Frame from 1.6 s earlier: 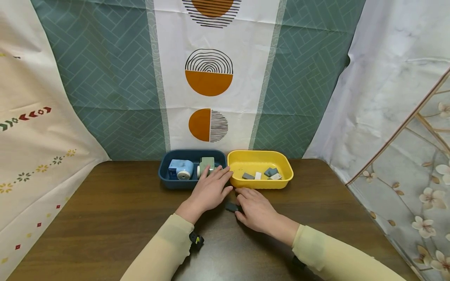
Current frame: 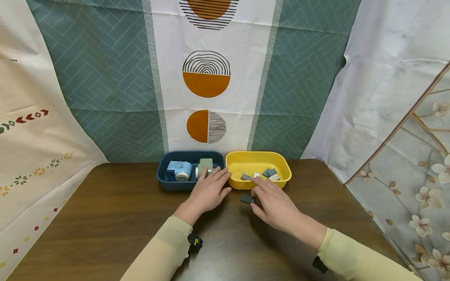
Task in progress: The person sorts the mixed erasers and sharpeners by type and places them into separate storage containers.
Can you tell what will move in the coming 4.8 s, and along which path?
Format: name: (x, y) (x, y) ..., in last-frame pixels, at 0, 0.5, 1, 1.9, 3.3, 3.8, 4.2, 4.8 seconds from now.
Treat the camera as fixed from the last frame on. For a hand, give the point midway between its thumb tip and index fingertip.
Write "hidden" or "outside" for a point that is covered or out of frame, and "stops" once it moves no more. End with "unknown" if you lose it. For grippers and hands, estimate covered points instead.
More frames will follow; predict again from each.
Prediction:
dark gray eraser: (247, 199) (251, 188) (253, 179) (252, 169) (250, 167) (250, 168) (248, 172) (249, 173)
right hand: (251, 203) (255, 191) (257, 182) (256, 171) (252, 170) stops

